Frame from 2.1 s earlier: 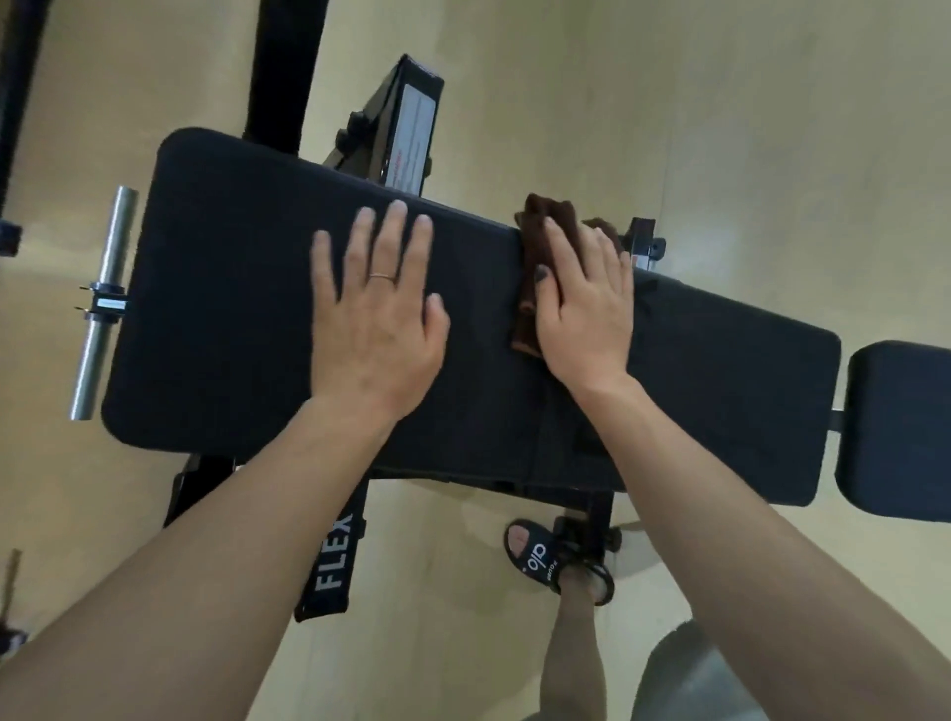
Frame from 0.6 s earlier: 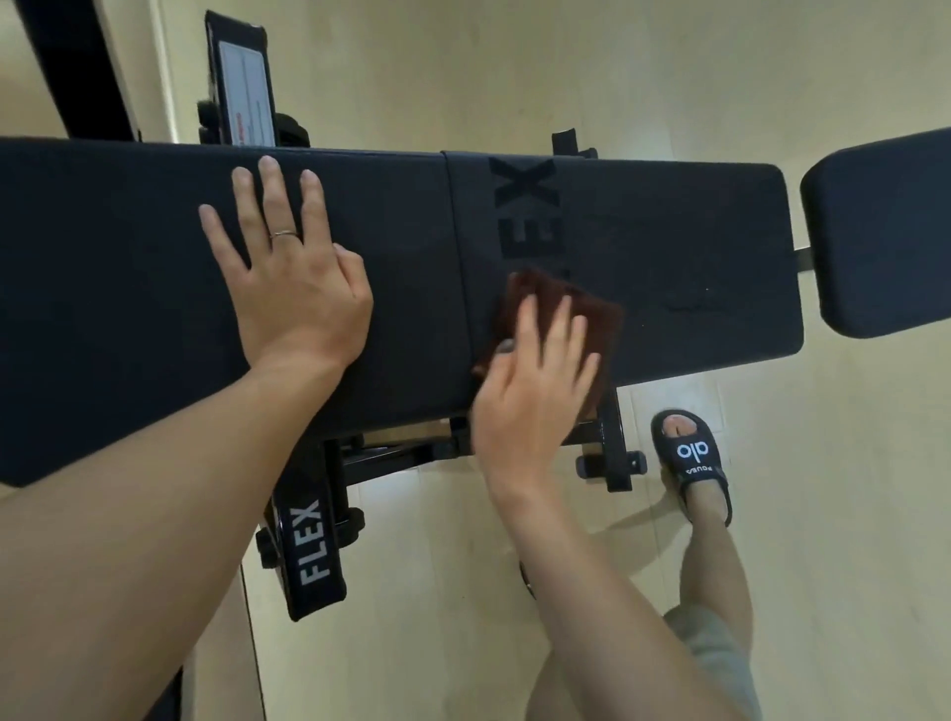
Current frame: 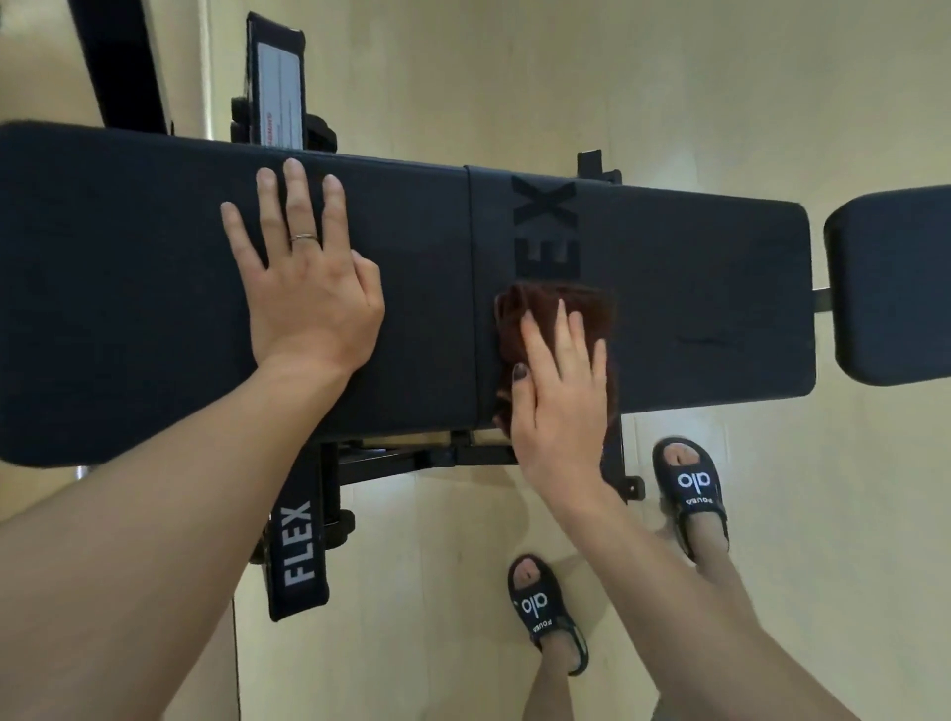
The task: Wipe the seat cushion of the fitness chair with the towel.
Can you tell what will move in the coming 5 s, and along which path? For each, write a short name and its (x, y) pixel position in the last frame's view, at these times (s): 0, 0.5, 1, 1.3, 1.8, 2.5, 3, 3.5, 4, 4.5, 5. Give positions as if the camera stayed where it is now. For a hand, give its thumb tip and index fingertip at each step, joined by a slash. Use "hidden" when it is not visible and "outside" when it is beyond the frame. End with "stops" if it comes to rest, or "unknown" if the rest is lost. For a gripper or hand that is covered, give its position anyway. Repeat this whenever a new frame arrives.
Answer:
brown towel: (554, 354) (591, 227) (592, 200) (597, 226) (672, 309) (747, 366) (705, 368) (786, 376) (743, 227) (798, 326) (812, 262)
left hand: (349, 252)/(315, 180) (510, 278)/(493, 209) (504, 278)/(490, 209) (551, 262)/(507, 214) (563, 264)/(512, 204) (629, 299)/(597, 236) stops
right hand: (528, 362)/(531, 312) (577, 235)/(583, 187) (578, 174)/(582, 141) (598, 230)/(595, 180) (657, 309)/(667, 261) (740, 371)/(746, 332) (705, 376)/(720, 338) (807, 375)/(832, 361) (733, 217)/(738, 183) (819, 318)/(831, 300) (793, 238)/(812, 217)

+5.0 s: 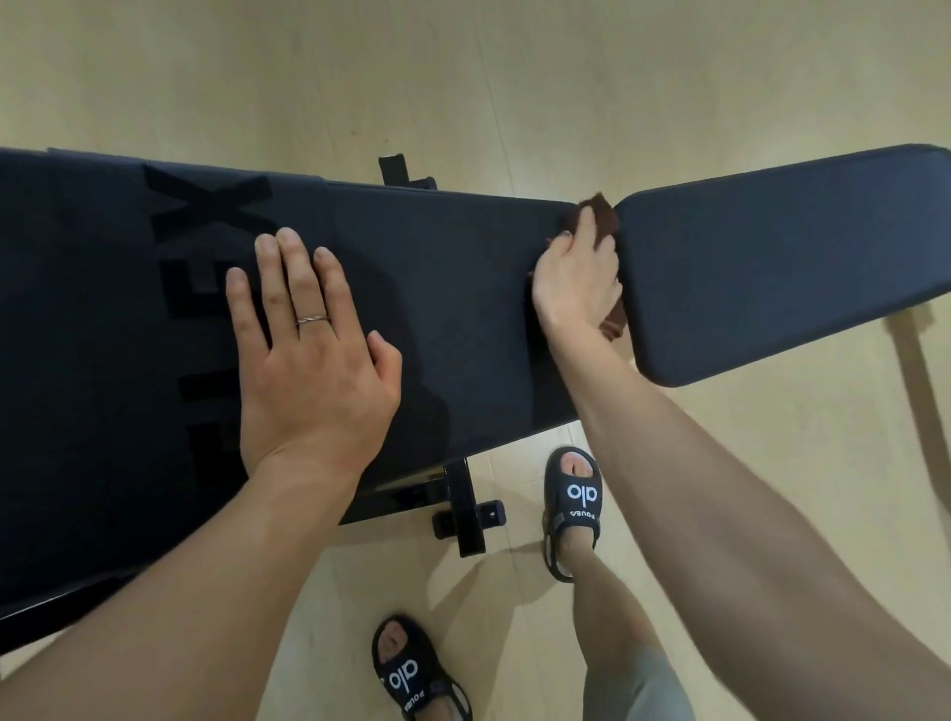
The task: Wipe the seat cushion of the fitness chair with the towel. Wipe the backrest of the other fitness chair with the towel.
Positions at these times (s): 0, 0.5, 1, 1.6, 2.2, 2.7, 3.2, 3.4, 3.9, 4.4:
brown towel: (596, 265) (495, 233) (579, 426) hidden hidden hidden hidden hidden hidden hidden
left hand: (368, 325)/(303, 244) (368, 331)/(307, 252) (508, 385)/(450, 326) unknown
right hand: (572, 240)/(589, 216) (478, 235)/(465, 183) (580, 399)/(558, 355) unknown

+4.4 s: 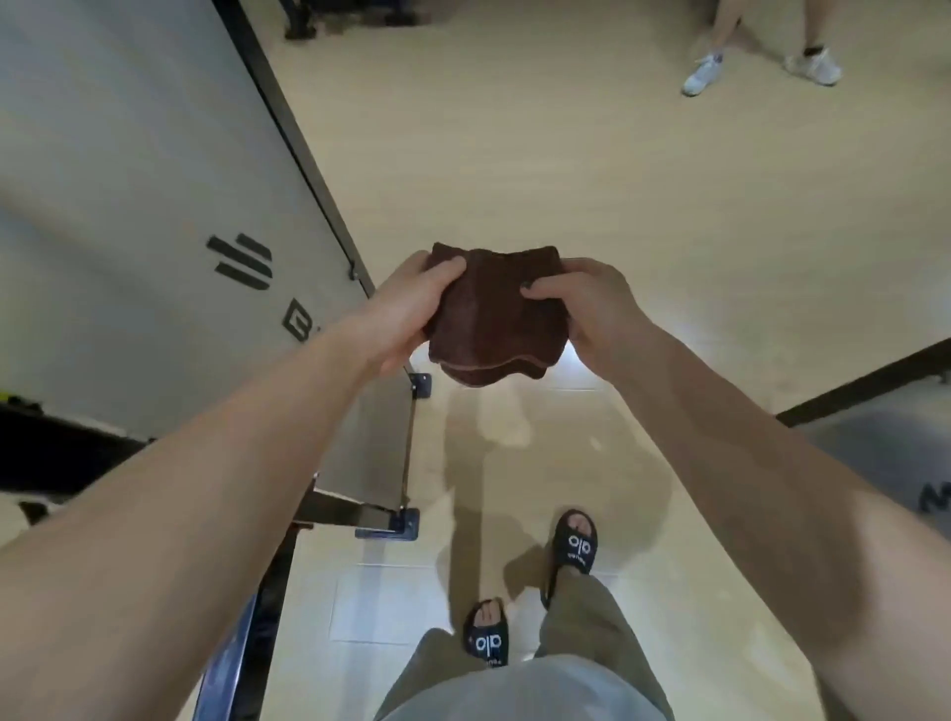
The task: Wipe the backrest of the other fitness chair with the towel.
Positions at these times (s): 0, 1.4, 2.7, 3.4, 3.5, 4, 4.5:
brown towel: (495, 314) (241, 6) outside outside outside outside outside
left hand: (463, 258)/(465, 263) outside/(199, 11) outside outside outside outside outside
right hand: (526, 300)/(524, 281) outside outside outside outside outside outside

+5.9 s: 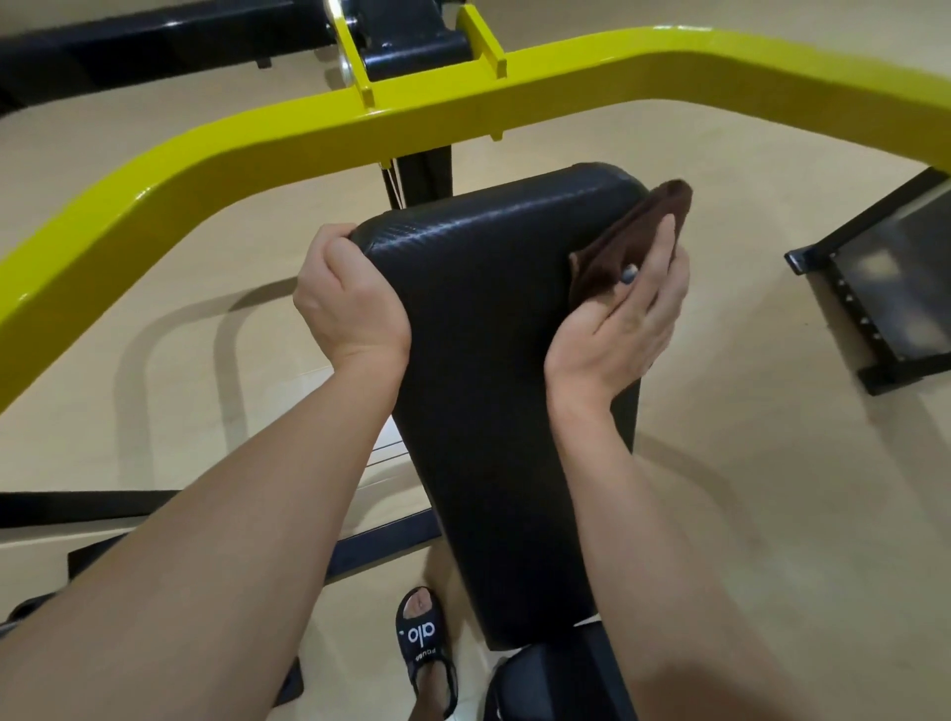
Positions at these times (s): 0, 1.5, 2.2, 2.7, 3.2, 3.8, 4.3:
brown towel: (627, 253) (615, 327) (487, 281) (440, 382) (467, 497) (510, 409) (535, 376)
left hand: (335, 252)/(374, 242) (328, 254)/(370, 242) (339, 231)/(371, 260) (332, 223)/(371, 254) (338, 296)/(358, 263) (369, 369)/(405, 349) (366, 387)/(396, 373)
right hand: (626, 275)/(667, 228) (636, 300)/(673, 294) (428, 271)/(459, 208) (386, 398)/(383, 374) (428, 506)/(411, 475) (476, 411)/(477, 369) (498, 381)/(502, 335)

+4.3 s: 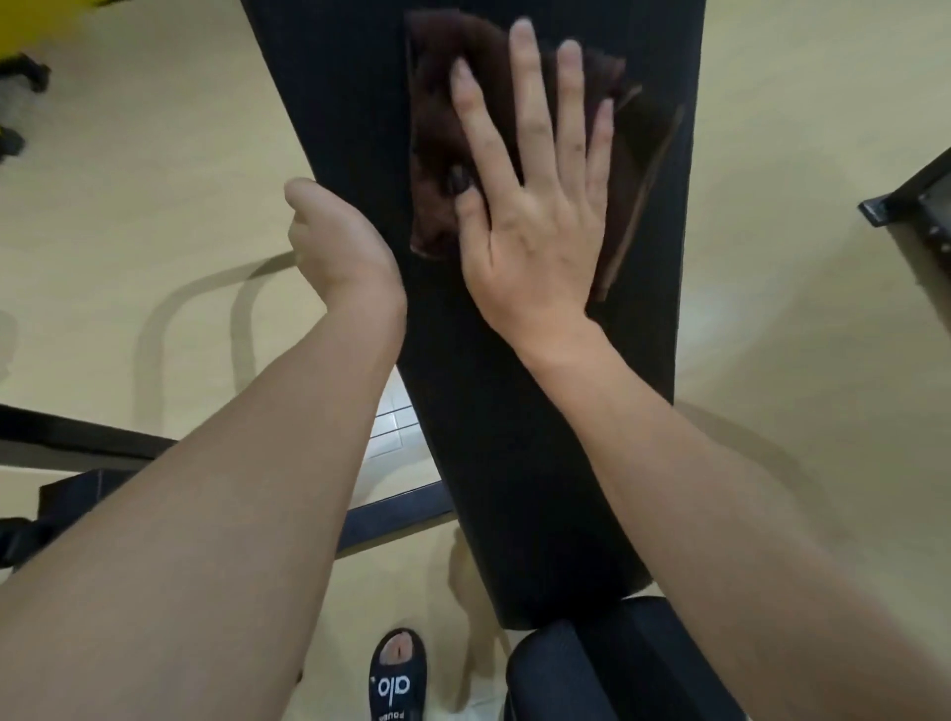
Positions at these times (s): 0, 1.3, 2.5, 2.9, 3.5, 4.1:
brown towel: (532, 156) (651, 298) (501, 378) (471, 328) (467, 399) (486, 470)
left hand: (305, 191)/(355, 199) (279, 203)/(345, 210) (333, 229)/(387, 228) (329, 226)/(393, 229) (350, 329)/(430, 340) (395, 401)/(445, 412)
right hand: (480, 171)/(479, 77) (670, 311)/(697, 271) (455, 408)/(437, 361) (411, 339)/(388, 288) (423, 408)/(402, 364) (464, 459)/(485, 414)

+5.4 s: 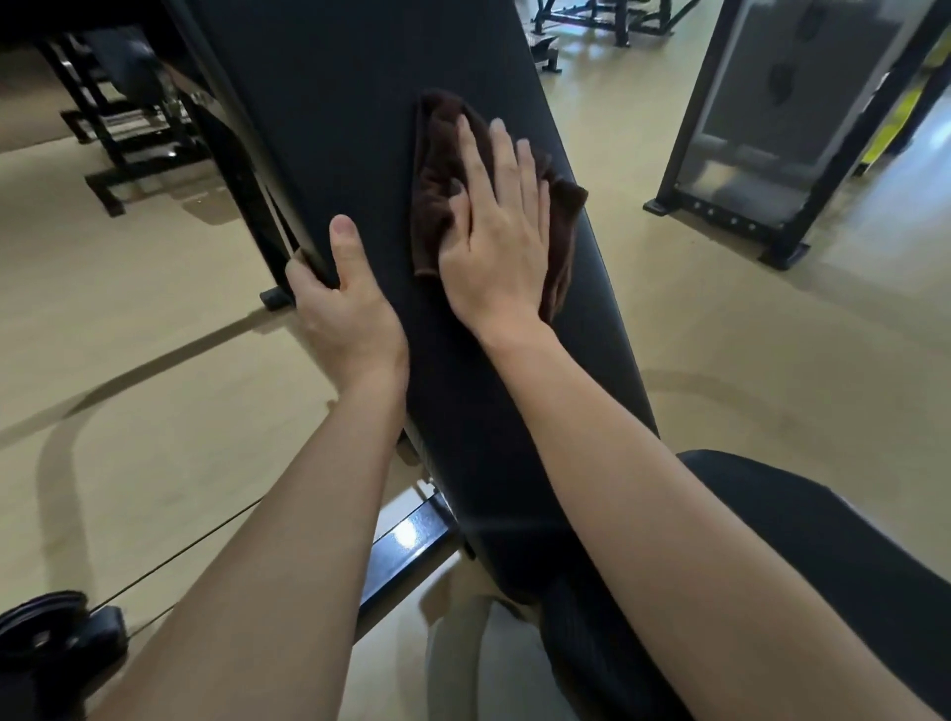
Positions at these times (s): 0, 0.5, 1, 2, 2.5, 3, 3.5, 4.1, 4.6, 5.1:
brown towel: (493, 205) (620, 342) (558, 412) (381, 295) (442, 417) (598, 421) (602, 439) (619, 428) (500, 481) (458, 416)
left hand: (329, 217)/(340, 250) (327, 220)/(350, 259) (333, 216)/(345, 251) (240, 328)/(295, 330) (332, 196)/(280, 216) (327, 195)/(293, 214) (325, 201)/(296, 223) (327, 197)/(310, 230) (324, 198)/(304, 224) (326, 198)/(298, 222)
right hand: (469, 191)/(477, 130) (618, 301)/(631, 295) (530, 380)/(558, 336) (337, 334)/(320, 314) (393, 422)/(374, 394) (605, 402)/(641, 386) (609, 430)/(642, 414) (626, 419)/(658, 406) (470, 472)/(508, 421) (424, 431)/(422, 381)

